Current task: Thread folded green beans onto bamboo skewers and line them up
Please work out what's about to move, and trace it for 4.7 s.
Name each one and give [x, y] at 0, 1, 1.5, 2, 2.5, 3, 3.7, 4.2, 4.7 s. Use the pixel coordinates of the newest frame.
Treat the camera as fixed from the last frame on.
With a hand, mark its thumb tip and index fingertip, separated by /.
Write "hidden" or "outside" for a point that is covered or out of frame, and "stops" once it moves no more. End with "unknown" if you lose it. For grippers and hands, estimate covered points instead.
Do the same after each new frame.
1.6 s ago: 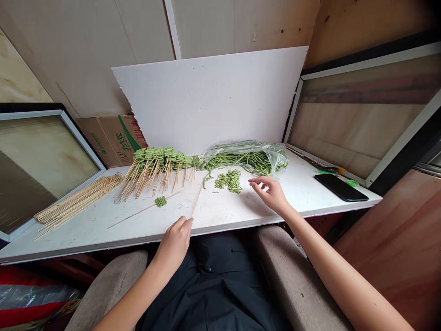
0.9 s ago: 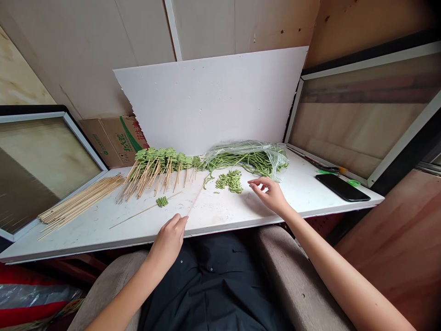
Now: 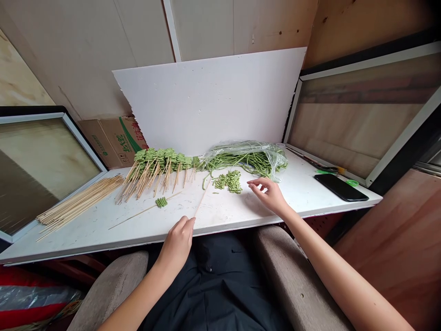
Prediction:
bare bamboo skewer: [201, 201] [220, 202] [213, 197] [207, 189] [207, 194] [199, 190] [205, 195] [195, 193] [195, 195]
left hand: [190, 226]/[198, 222] [216, 223]/[222, 228] [206, 217]/[214, 215] [199, 202]/[203, 206] [198, 205]/[203, 207] [188, 201]/[193, 201] [192, 205]/[199, 205] [181, 206]/[187, 205] [176, 207]/[183, 206]

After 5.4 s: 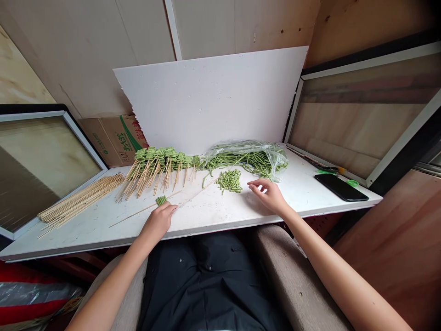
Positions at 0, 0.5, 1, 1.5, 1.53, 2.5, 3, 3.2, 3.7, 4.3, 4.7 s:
bare bamboo skewer: [193, 197] [203, 197] [201, 197] [205, 191] [205, 191] [213, 196] [208, 192] [205, 190] [200, 194] [205, 195] [196, 187]
left hand: [173, 209]/[179, 209] [188, 214]/[193, 217] [192, 213]/[193, 222] [198, 206]/[199, 215] [198, 205]/[200, 214] [205, 209]/[207, 215] [199, 206]/[202, 208] [194, 203]/[199, 204] [189, 205]/[194, 205] [190, 208]/[195, 208] [186, 195]/[190, 195]

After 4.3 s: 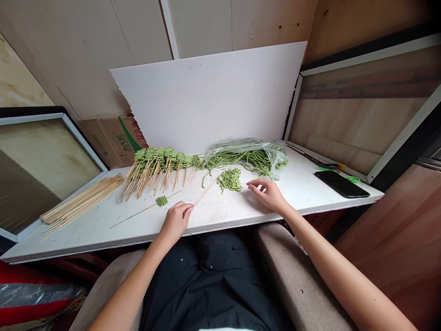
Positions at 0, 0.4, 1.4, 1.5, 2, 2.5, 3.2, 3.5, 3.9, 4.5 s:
bare bamboo skewer: [204, 194] [196, 187] [192, 181] [193, 181] [188, 182] [166, 198] [71, 222] [72, 223] [68, 224] [68, 224]
left hand: [190, 208]/[195, 208] [186, 195]/[190, 194] [183, 186]/[187, 187] [184, 186]/[188, 188] [179, 188]/[183, 189] [154, 208]/[161, 207] [60, 236]/[64, 232] [62, 233]/[60, 231] [115, 206]/[119, 204] [117, 214]/[122, 212]
right hand: [249, 185]/[247, 186] [250, 185]/[247, 186] [251, 186]/[248, 187] [251, 185]/[249, 186] [251, 185]/[249, 186] [248, 187]/[246, 187] [240, 191]/[240, 190] [225, 181]/[224, 182] [199, 172]/[200, 174] [205, 168]/[201, 161]

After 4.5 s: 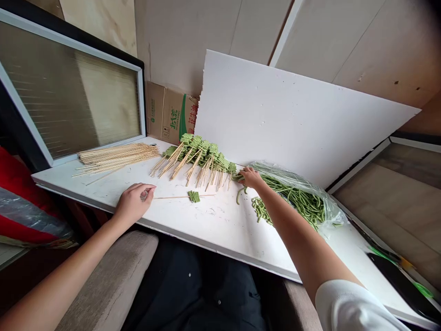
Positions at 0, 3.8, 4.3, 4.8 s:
right hand: [239, 182]/[238, 172] [280, 203]/[277, 207] [260, 188]/[258, 193] [233, 178]/[237, 185]

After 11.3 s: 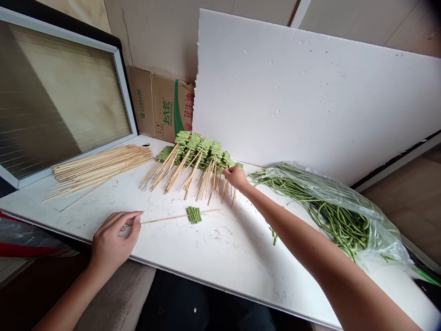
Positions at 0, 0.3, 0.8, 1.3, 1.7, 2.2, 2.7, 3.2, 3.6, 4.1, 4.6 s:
skewer threaded with green beans: [227, 161] [239, 156] [239, 169] [238, 169] [237, 168] [237, 168] [237, 168] hidden hidden hidden hidden
skewer threaded with green beans: hidden hidden [229, 167] [229, 167] [229, 167] [229, 164] [241, 164] stops
right hand: [226, 171]/[231, 177] [239, 173]/[246, 178] [241, 184]/[245, 189] [240, 182]/[245, 189] [232, 179]/[236, 186] [231, 174]/[234, 178] [243, 176]/[247, 181] [240, 182]/[243, 186] [237, 178]/[240, 184] [229, 182]/[232, 186] [234, 178]/[237, 182]

